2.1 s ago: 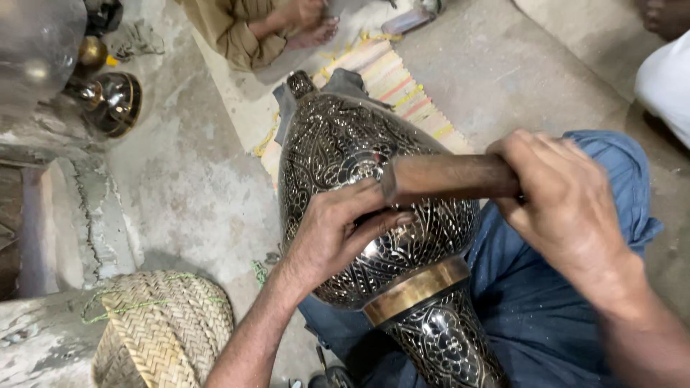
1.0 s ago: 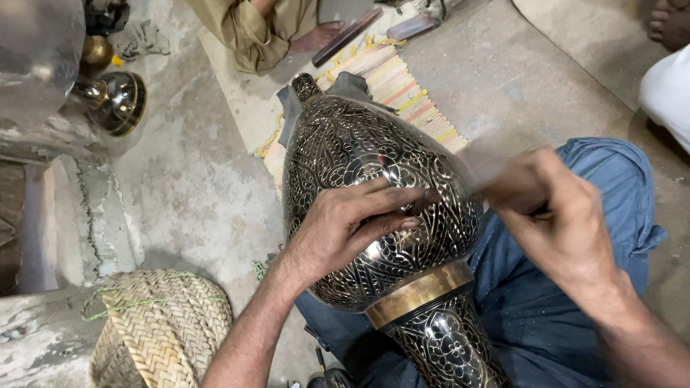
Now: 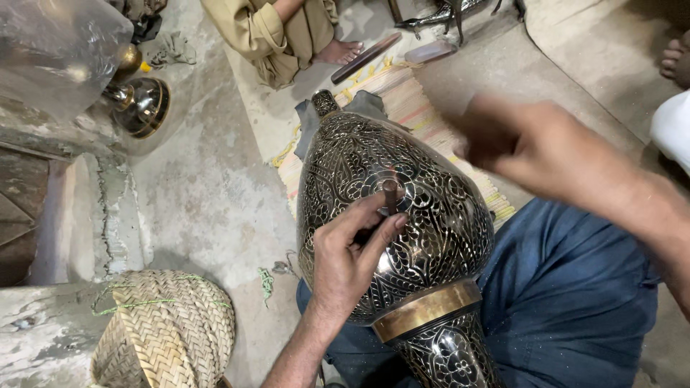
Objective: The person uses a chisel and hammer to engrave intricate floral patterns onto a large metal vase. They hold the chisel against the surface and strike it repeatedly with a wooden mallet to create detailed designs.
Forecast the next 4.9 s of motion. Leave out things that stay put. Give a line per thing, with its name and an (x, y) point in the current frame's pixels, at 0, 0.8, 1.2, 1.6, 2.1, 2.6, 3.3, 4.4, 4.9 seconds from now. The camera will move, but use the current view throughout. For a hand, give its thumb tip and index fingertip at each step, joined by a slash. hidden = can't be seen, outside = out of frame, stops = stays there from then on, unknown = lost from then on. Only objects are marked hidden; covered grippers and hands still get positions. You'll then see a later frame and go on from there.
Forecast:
wooden mallet: (480, 129) (454, 162) (459, 171) (470, 181) (524, 140) (523, 140) (469, 166) (457, 147) (471, 116)
small metal chisel: (390, 198) (394, 206) (393, 212) (399, 194) (407, 195) (407, 196) (385, 186) (394, 189) (396, 184)
left hand: (399, 224)/(389, 198) (399, 226)/(389, 200) (399, 229)/(397, 211) (402, 220)/(401, 189) (406, 224)/(412, 194) (406, 225)/(411, 195) (393, 206)/(396, 181) (400, 210)/(401, 179) (398, 209)/(401, 178)
right hand: (467, 157)/(461, 130) (484, 162)/(478, 136) (498, 181)/(482, 143) (491, 185)/(490, 172) (494, 165)/(509, 155) (497, 173)/(508, 157) (485, 182)/(487, 169) (485, 148)/(478, 126) (469, 163)/(476, 141)

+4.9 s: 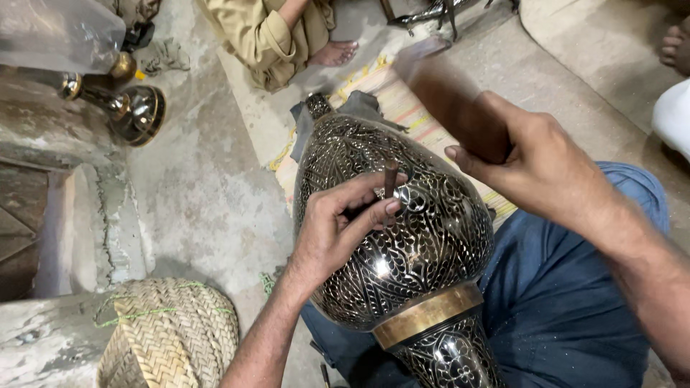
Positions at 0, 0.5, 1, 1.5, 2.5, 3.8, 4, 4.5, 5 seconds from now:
wooden mallet: (466, 113) (449, 145) (472, 114) (465, 131) (464, 185) (487, 174) (497, 190) (501, 195) (461, 211)
small metal chisel: (390, 183) (391, 182) (388, 181) (388, 180) (381, 226) (391, 250) stops
left hand: (393, 209)/(396, 177) (392, 208)/(391, 179) (391, 206)/(393, 175) (393, 207)/(392, 174) (390, 249)/(387, 221) (398, 270)/(390, 240) (398, 273)/(392, 245) (393, 270)/(388, 241) (395, 271)/(390, 238)
right hand: (464, 161)/(471, 138) (478, 161)/(481, 136) (463, 141)/(477, 127) (470, 163)/(469, 143) (492, 208)/(478, 167) (476, 212)/(495, 193) (478, 224)/(492, 182) (474, 217)/(479, 194) (499, 219)/(495, 203)

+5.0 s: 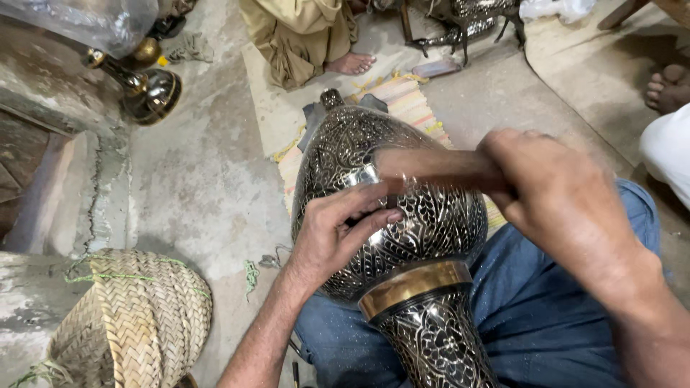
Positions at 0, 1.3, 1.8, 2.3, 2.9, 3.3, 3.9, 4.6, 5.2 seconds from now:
wooden mallet: (464, 170) (493, 132) (468, 171) (466, 172) (518, 138) (507, 165) (471, 180) (482, 184) (469, 187)
right hand: (499, 182)/(498, 160) (473, 181)/(482, 142) (485, 188)/(498, 168) (496, 182)/(502, 161) (484, 180)/(505, 164) (489, 182)/(502, 152) (497, 191)/(497, 165) (489, 187)/(498, 163) (493, 190)/(497, 172)

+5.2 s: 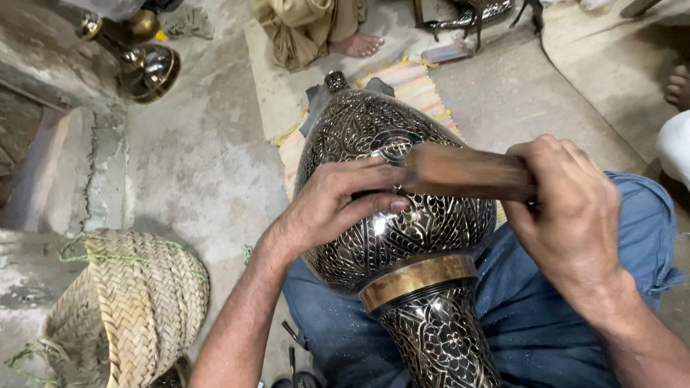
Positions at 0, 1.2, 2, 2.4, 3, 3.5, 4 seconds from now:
wooden mallet: (487, 176) (453, 124) (476, 81) (445, 115) (447, 126) (462, 119) (493, 97)
small metal chisel: (403, 190) (375, 164) (378, 157) (379, 160) (380, 166) (386, 160) (387, 154)
left hand: (396, 208)/(409, 176) (378, 175)/(377, 149) (381, 182)/(383, 154) (382, 182)/(387, 152) (383, 183)/(384, 155) (387, 183)/(390, 148) (386, 181)/(390, 148)
right hand: (513, 180)/(520, 161) (481, 135)/(479, 98) (462, 128)/(473, 95) (467, 133)/(483, 108) (487, 130)/(489, 101) (494, 127)/(507, 102) (489, 133)/(509, 117)

